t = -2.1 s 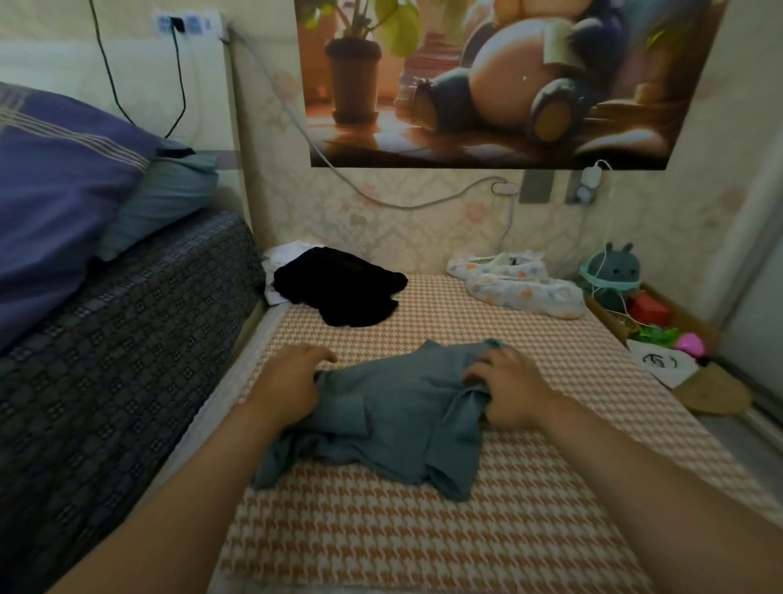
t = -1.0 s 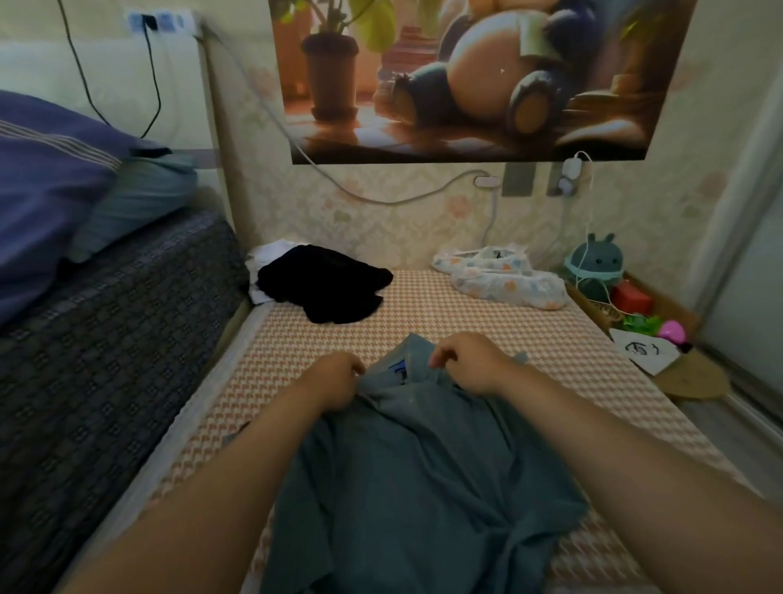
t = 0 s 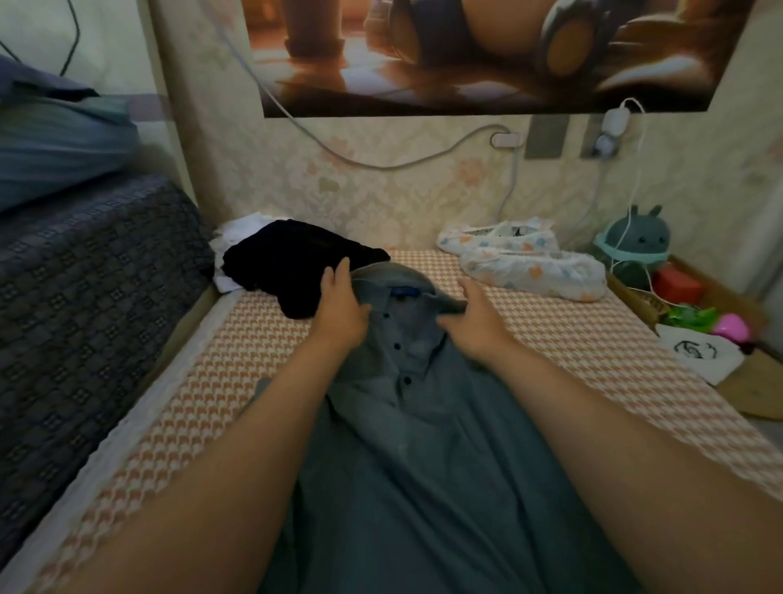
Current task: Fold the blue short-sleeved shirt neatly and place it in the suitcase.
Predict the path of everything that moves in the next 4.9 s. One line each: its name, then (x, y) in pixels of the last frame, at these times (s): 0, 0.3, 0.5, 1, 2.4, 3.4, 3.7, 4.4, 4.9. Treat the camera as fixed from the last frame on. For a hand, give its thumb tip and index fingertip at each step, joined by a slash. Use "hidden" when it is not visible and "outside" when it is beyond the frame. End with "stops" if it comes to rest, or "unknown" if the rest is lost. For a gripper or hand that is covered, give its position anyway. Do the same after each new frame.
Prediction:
blue short-sleeved polo shirt: (422, 453) (439, 458) (450, 460) (458, 442) (405, 475) (366, 438) (370, 440) (392, 430) (402, 420)
left hand: (365, 300)/(350, 261) (410, 332)/(414, 309) (457, 378)/(448, 356) (446, 321)/(434, 322) (287, 427)/(296, 419) (201, 301)/(200, 305) (200, 377)/(191, 360) (332, 326)/(318, 332) (342, 317)/(327, 280)
right hand: (437, 315)/(454, 286) (509, 331)/(503, 326) (512, 361)/(540, 381) (597, 335)/(621, 314) (354, 427)/(332, 408) (306, 307)/(299, 302) (306, 347)/(287, 325) (423, 314)/(438, 295) (413, 324)/(424, 286)

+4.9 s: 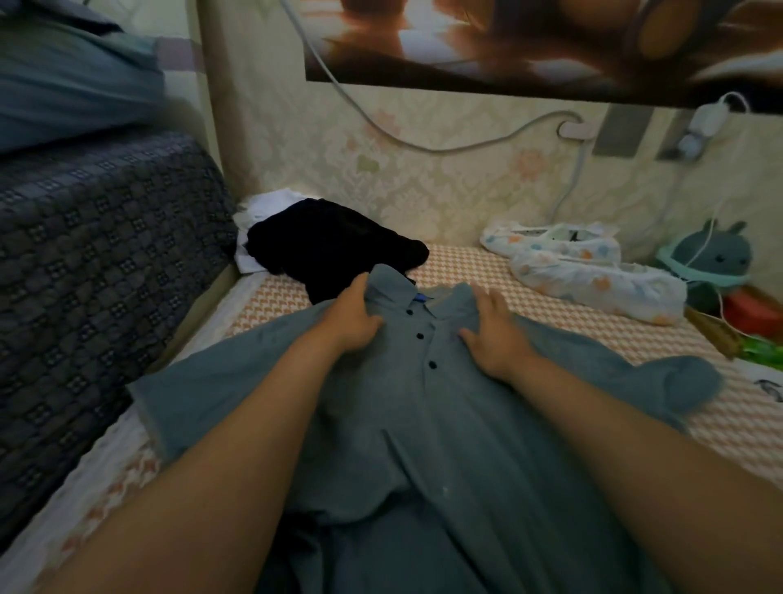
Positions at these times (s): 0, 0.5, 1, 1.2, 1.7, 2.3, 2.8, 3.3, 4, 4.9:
blue short-sleeved polo shirt: (440, 441) (433, 515) (470, 581) (477, 584) outside outside outside (451, 563) (440, 489) (422, 402)
left hand: (381, 316)/(366, 271) (316, 397)/(308, 392) (258, 531)/(255, 563) outside outside outside outside outside outside (335, 315)/(311, 285)
right hand: (460, 330)/(475, 287) (383, 416)/(380, 388) outside/(355, 506) outside/(349, 534) outside outside outside (660, 433)/(716, 457) (533, 510)/(512, 489) (448, 381)/(462, 318)

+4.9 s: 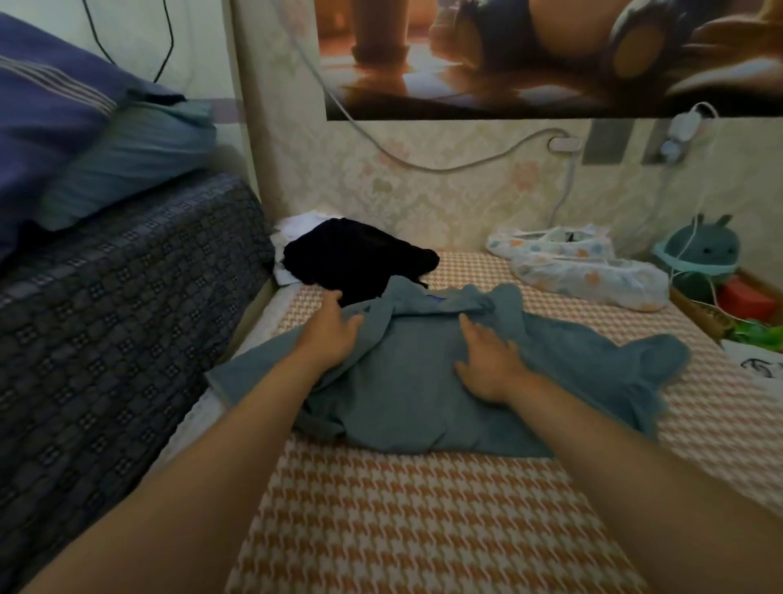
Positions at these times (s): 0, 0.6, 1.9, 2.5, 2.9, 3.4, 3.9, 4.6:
blue short-sleeved polo shirt: (434, 380) (440, 373) (437, 376) (426, 387) (446, 395) (455, 425) (439, 432) (467, 442)
left hand: (362, 311)/(341, 289) (259, 348)/(268, 371) (280, 423)/(295, 408) (472, 471)/(489, 430) (483, 473)/(489, 461) (518, 556)/(500, 547) (573, 426)/(580, 415) (539, 356)/(543, 353)
right hand: (455, 363)/(465, 311) (397, 446)/(376, 403) (475, 432)/(454, 406) (622, 416)/(626, 424) (654, 430)/(649, 401) (673, 567)/(667, 558) (656, 398)/(652, 391) (619, 377)/(624, 380)

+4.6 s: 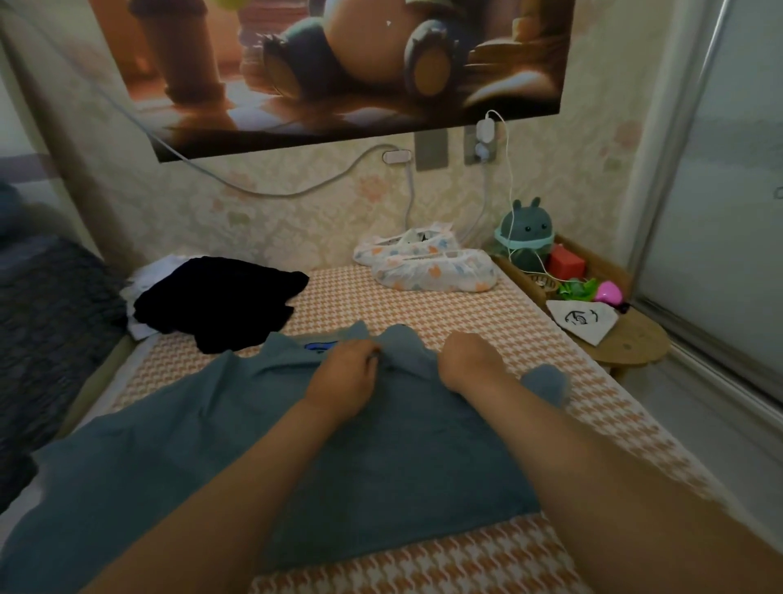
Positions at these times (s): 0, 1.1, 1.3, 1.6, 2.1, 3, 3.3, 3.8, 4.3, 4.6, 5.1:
blue short-sleeved polo shirt: (318, 453) (334, 447) (308, 449) (295, 450) (287, 449) (292, 443) (291, 438) (292, 442) (301, 456) (283, 457) (301, 451)
left hand: (372, 355)/(380, 351) (308, 378)/(298, 347) (211, 379)/(212, 360) (165, 406)/(167, 399) (186, 424)/(176, 412) (125, 420)/(120, 436) (133, 452)/(131, 437) (130, 466)/(145, 433) (276, 430)/(277, 396) (493, 473)/(477, 414) (556, 442)/(533, 416)
right hand: (441, 357)/(449, 358) (400, 366)/(397, 348) (331, 371)/(326, 356) (218, 379)/(198, 347) (219, 398)/(226, 398) (181, 392)/(190, 356) (166, 424)/(181, 391) (144, 485)/(158, 438) (364, 397)/(366, 372) (491, 401)/(480, 382) (535, 390)/(532, 386)

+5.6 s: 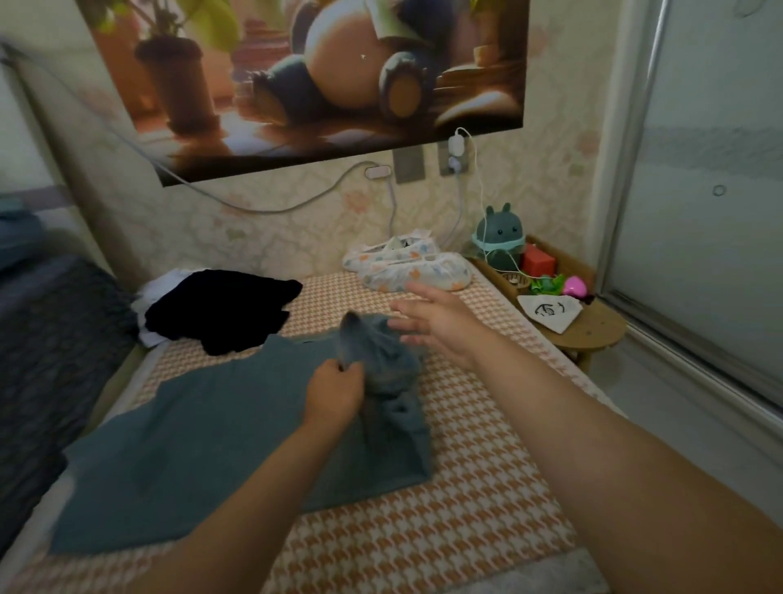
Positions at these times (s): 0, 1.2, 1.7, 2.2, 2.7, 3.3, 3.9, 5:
blue short-sleeved polo shirt: (257, 435) (257, 442) (258, 440) (242, 445) (207, 445) (200, 447) (238, 444) (210, 443)
left hand: (354, 365)/(355, 385) (320, 380)/(311, 382) (324, 393)/(305, 395) (228, 405)/(216, 378) (282, 482)/(267, 440) (218, 483)/(233, 496) (198, 374)/(204, 378) (209, 502)/(233, 460)
right hand: (397, 305)/(405, 285) (385, 357)/(367, 345) (383, 368)/(378, 365) (294, 393)/(288, 364) (280, 458)/(279, 412) (280, 457)/(292, 472) (305, 379)/(314, 346) (289, 507)/(258, 433)

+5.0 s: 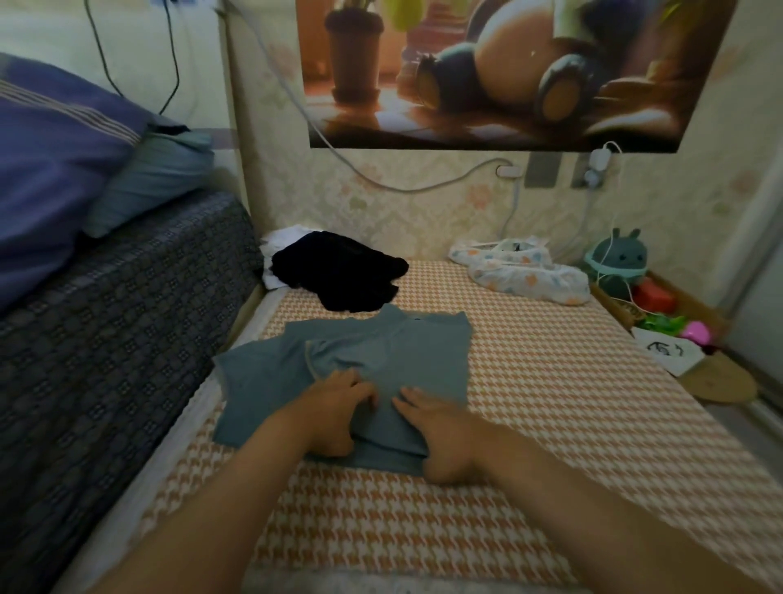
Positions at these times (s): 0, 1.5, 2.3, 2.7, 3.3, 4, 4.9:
blue short-sleeved polo shirt: (355, 386) (354, 391) (360, 389) (357, 388) (354, 386) (364, 399) (398, 390)
left hand: (349, 437)/(371, 406) (322, 382)/(330, 369) (345, 377)/(349, 362) (289, 390)/(280, 409) (214, 385)/(212, 383) (250, 392)/(254, 384) (351, 341)/(356, 330)
right hand: (418, 463)/(394, 389) (391, 407)/(394, 381) (375, 398)/(374, 371) (351, 409)/(333, 382) (246, 364)/(219, 333) (310, 359)/(307, 370) (387, 311)/(384, 311)

